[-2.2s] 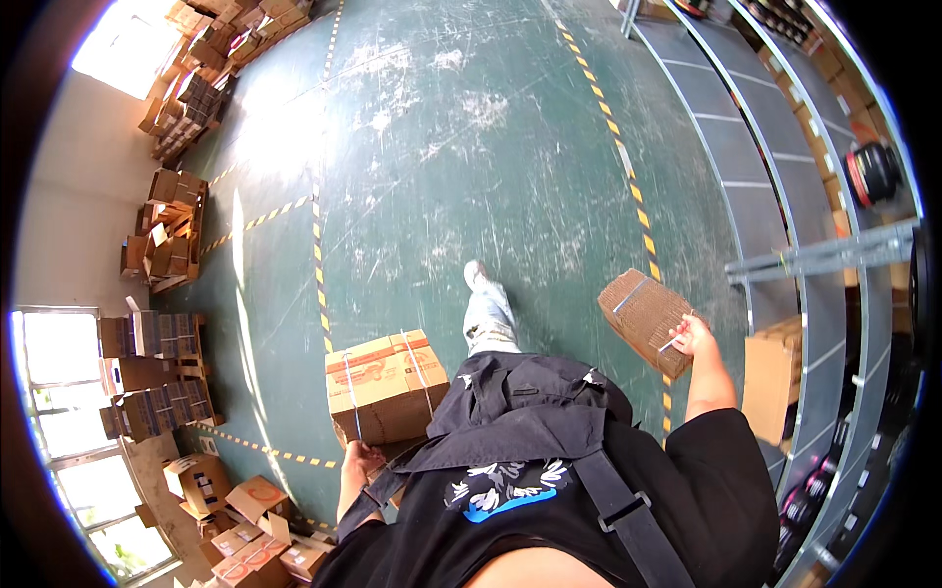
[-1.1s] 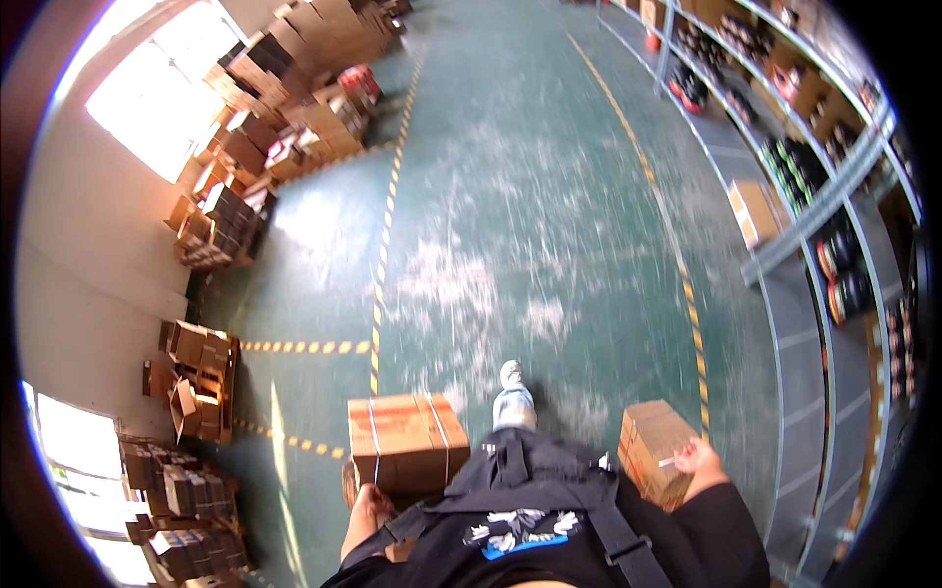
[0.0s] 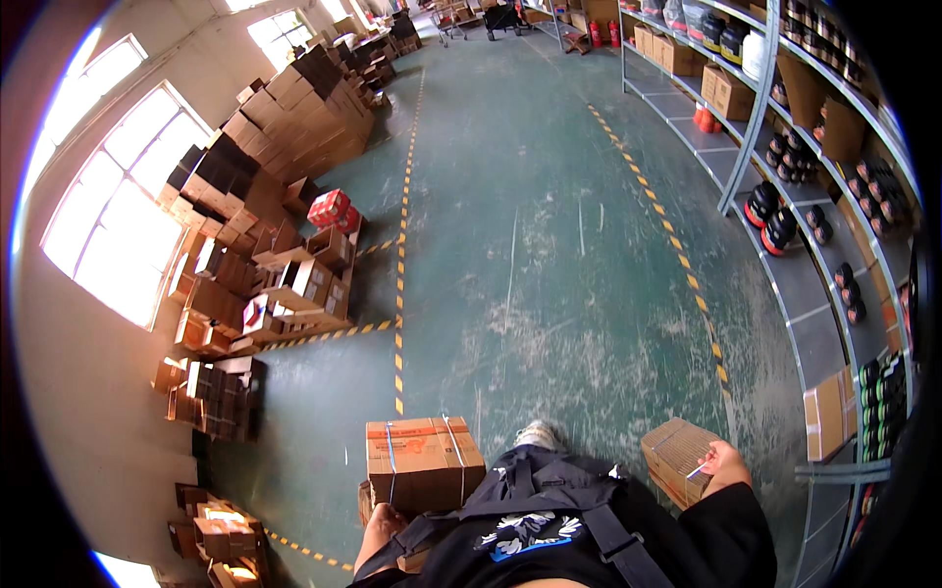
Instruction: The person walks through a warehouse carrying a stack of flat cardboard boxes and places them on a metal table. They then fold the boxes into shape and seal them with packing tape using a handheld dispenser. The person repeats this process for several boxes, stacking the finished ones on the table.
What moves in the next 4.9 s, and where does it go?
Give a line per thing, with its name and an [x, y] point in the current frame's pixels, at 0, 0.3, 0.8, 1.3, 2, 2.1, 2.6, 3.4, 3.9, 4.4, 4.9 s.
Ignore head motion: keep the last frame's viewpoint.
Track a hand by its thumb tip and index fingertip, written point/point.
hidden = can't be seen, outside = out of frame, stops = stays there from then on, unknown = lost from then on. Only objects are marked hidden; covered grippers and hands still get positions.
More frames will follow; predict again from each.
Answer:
strapped bundle of flat cardboard boxes: [683, 462] [659, 311] [600, 207] [560, 115] [521, 91] [517, 78] [500, 50] [474, 37] [462, 31] [449, 28] [436, 22]
white-strapped bundle of flat cardboard boxes: [424, 462] [429, 343] [420, 221] [423, 143] [410, 93] [412, 84] [419, 67] [413, 43] [411, 36] [409, 30] [404, 27]
blue-and-white-strapped bundle of flat boxes: hidden hidden [373, 239] [378, 154] [385, 95] [389, 85] [399, 69] [399, 45] [399, 37] [399, 31] [397, 28]
left hand: [390, 514]/[386, 518] [391, 383]/[386, 385] [391, 246]/[393, 248] [394, 149]/[395, 150] [396, 98]/[396, 99] [397, 87]/[398, 88] [406, 69]/[406, 70] [404, 45]/[404, 45] [404, 37]/[404, 38] [405, 31]/[405, 31] [403, 26]/[403, 27]
right hand: [713, 443]/[711, 450] [694, 332]/[692, 337] [629, 205]/[627, 207] [586, 120]/[583, 120] [538, 87]/[538, 89] [533, 74]/[533, 76] [516, 46]/[514, 48] [485, 32]/[486, 34] [470, 27]/[472, 28] [453, 28]/[455, 27] [437, 21]/[439, 22]

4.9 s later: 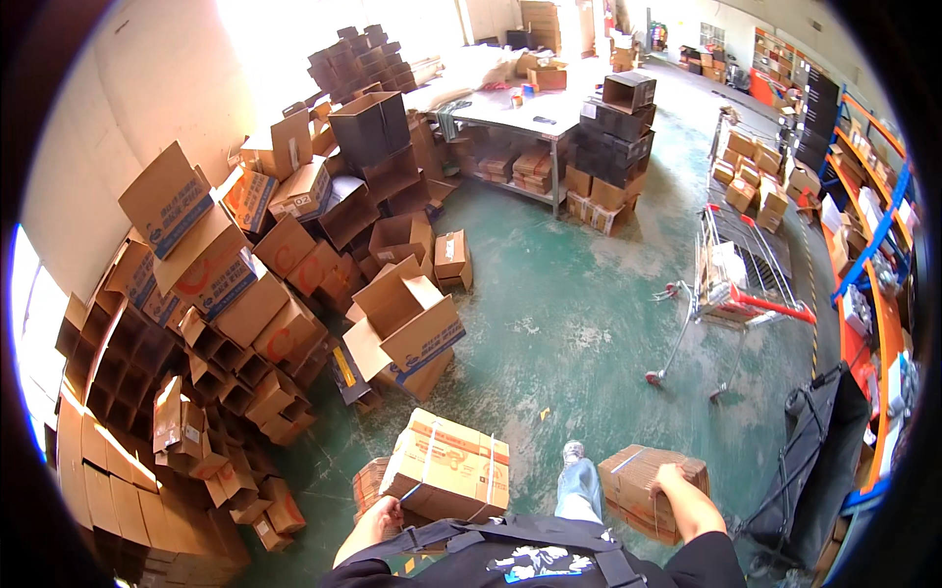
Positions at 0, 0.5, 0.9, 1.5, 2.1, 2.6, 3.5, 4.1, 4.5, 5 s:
strapped bundle of flat cardboard boxes: [652, 491] [611, 306] [600, 227] [584, 201] [522, 176] [496, 162] [485, 150] stops
white-strapped bundle of flat cardboard boxes: [447, 467] [507, 349] [515, 302] [523, 273] [509, 258] [470, 217] [480, 172] [482, 169] [484, 177] [485, 178]
blue-and-white-strapped bundle of flat boxes: [371, 485] [455, 382] [497, 338] [528, 298] hidden hidden [449, 173] [454, 179] [462, 184] [467, 188]
blue-and-white-strapped bundle of flat boxes: hidden hidden hidden hidden [548, 258] [506, 210] [488, 160] [495, 168] [503, 173] [507, 175]
left hand: [404, 517]/[403, 514] [494, 395]/[490, 394] [526, 337]/[522, 341] [546, 297]/[545, 301] [533, 262]/[534, 266] [489, 212]/[488, 213] [472, 166]/[472, 165] [483, 169]/[480, 175] [489, 175]/[486, 180] [493, 179]/[490, 183]
right hand: [653, 501]/[669, 476] [624, 315]/[631, 280] [610, 207]/[611, 190] [603, 195]/[602, 195] [542, 179]/[542, 177] [515, 170]/[513, 169] [491, 159]/[492, 160] [492, 160]/[497, 164] [493, 170]/[495, 173] [493, 170]/[495, 168]

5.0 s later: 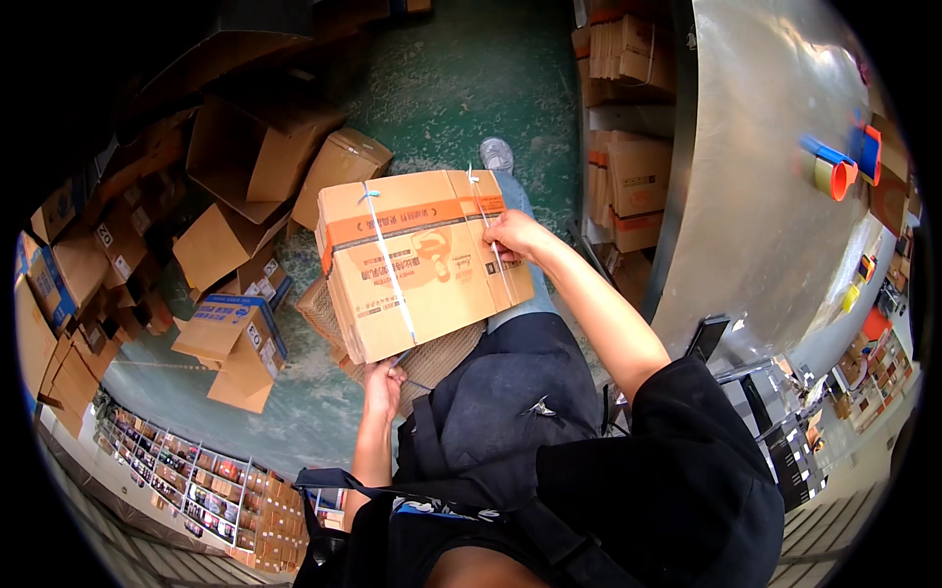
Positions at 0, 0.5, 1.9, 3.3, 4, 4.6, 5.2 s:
white-strapped bundle of flat cardboard boxes: [424, 262] [454, 232] [634, 16] hidden hidden hidden hidden
blue-and-white-strapped bundle of flat boxes: [327, 323] [350, 316] [401, 203] [402, 228] [393, 235] [352, 271] [371, 259]
blue-and-white-strapped bundle of flat boxes: [437, 360] [421, 354] [427, 281] [424, 299] [396, 313] [374, 351] [421, 339]
loose stack of flat cardboard boxes: [630, 185] [630, 185] [630, 185] [630, 185] [569, 189] [591, 251] [809, 270]
left hand: [391, 359]/[385, 347] [365, 348]/[378, 344] [380, 302]/[372, 284] [389, 316]/[379, 299] [381, 337]/[376, 315] [346, 339]/[344, 325] [365, 337]/[359, 319]
right hand: [481, 239]/[488, 242] [522, 243]/[523, 265] [678, 42]/[691, 38] [637, 241]/[608, 244] [588, 283]/[572, 272] [630, 410]/[626, 352] [793, 317]/[784, 294]

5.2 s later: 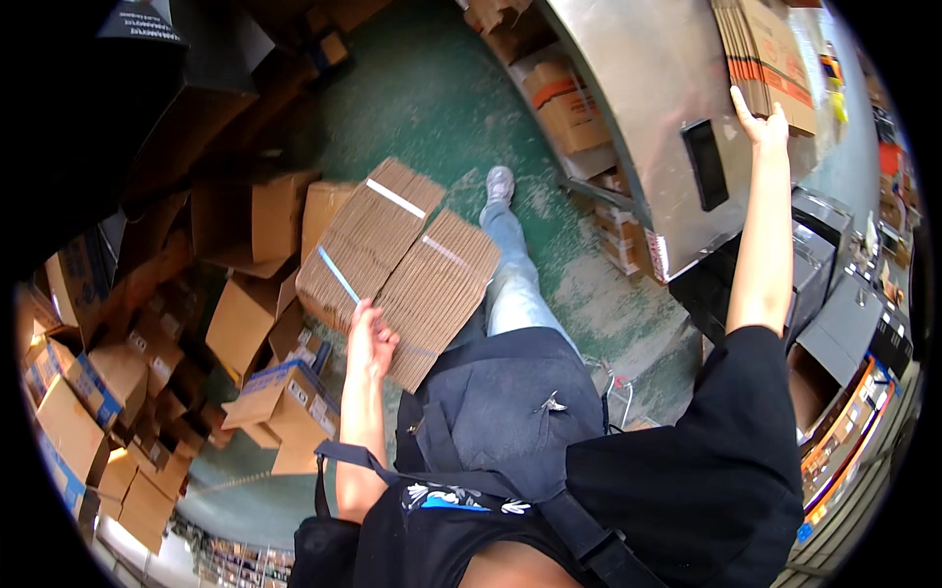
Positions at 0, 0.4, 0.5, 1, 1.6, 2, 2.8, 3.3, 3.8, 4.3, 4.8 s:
blue-and-white-strapped bundle of flat boxes: [368, 244] [425, 193] [440, 192] [419, 218] [466, 150] [548, 104] [534, 78] [545, 81] [559, 71] stops
blue-and-white-strapped bundle of flat boxes: [437, 297] [482, 279] [484, 284] [466, 302] [377, 297] [400, 280] [417, 148] [457, 107] [467, 109] [415, 154] [459, 170]
left hand: [378, 308]/[370, 298] [433, 292]/[425, 275] [439, 299]/[431, 279] [422, 319]/[409, 300] [371, 340]/[363, 319] [378, 328]/[383, 310] [465, 210]/[444, 175] [485, 148]/[486, 147] [477, 133]/[473, 140] [433, 168]/[436, 176] [449, 273]/[469, 264]
right hand: [781, 104]/[761, 95] [470, 163]/[484, 139] [467, 153]/[483, 138] [453, 212]/[469, 228] [511, 161]/[521, 169] [545, 135]/[560, 127] [533, 125]/[544, 120] [514, 123]/[542, 114] [507, 57]/[537, 55] [517, 148]/[496, 163] [490, 215]/[470, 209]

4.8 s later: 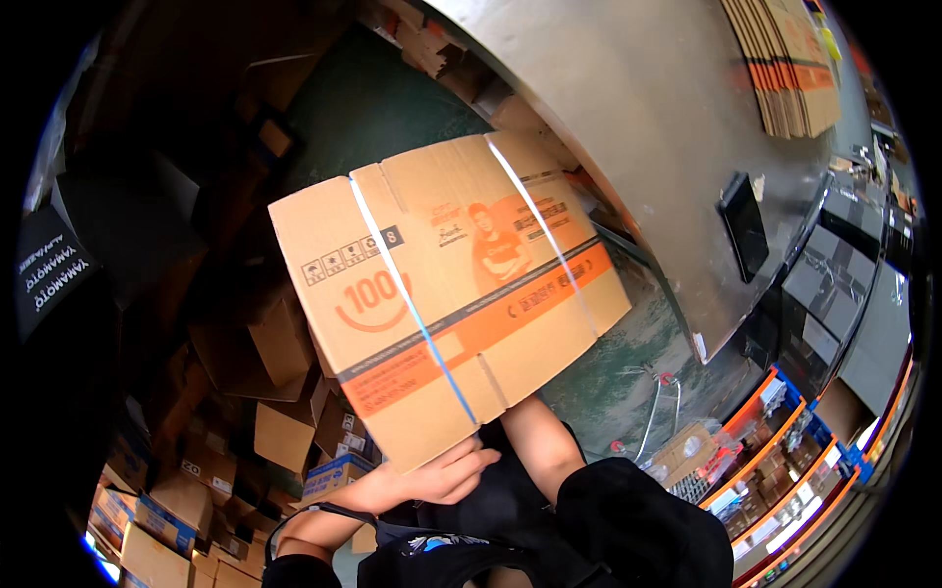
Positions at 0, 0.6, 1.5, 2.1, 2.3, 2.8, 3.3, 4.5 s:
blue-and-white-strapped bundle of flat boxes: [449, 291] [446, 240] hidden hidden hidden hidden hidden hidden
loose stack of flat cardboard boxes: [783, 62] [783, 62] [783, 62] [783, 62] [792, 37] [772, 34] [754, 25] outside
left hand: [475, 462]/[493, 452] [442, 384]/[432, 364] [539, 266]/[535, 250] unknown
right hand: [498, 308]/[474, 303] [553, 239]/[537, 234] [544, 282]/[549, 272] [776, 104]/[773, 95] [768, 95]/[774, 100] [799, 99]/[810, 146] [789, 52]/[807, 95] [775, 25]/[768, 48]

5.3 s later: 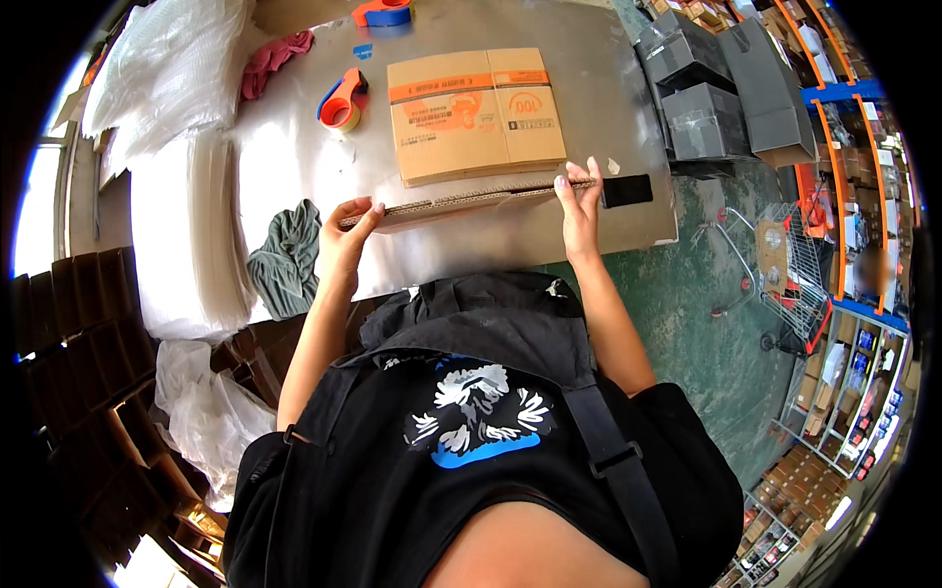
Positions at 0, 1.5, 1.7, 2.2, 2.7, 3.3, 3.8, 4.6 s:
single cardboard box with orange stripe: [471, 201] [468, 240] [470, 239] [467, 240] [473, 236] [467, 232] [461, 230] [468, 222]
orange and blue tape dispenser: [341, 103] [341, 103] [341, 103] [341, 103] [341, 103] [347, 107] [338, 101] [498, 234]
left hand: [377, 207]/[368, 200] [402, 257]/[414, 230] [413, 251]/[416, 228] [412, 244]/[411, 214] [412, 241]/[395, 206] [424, 241]/[399, 208] [419, 238]/[387, 205] [421, 223]/[437, 220]
right hand: [563, 179]/[586, 159] [534, 269]/[511, 209] [526, 242]/[507, 207] [520, 235]/[511, 196] [523, 215]/[519, 176] [310, 99]/[329, 86] [348, 126]/[358, 104] [540, 256]/[492, 226]

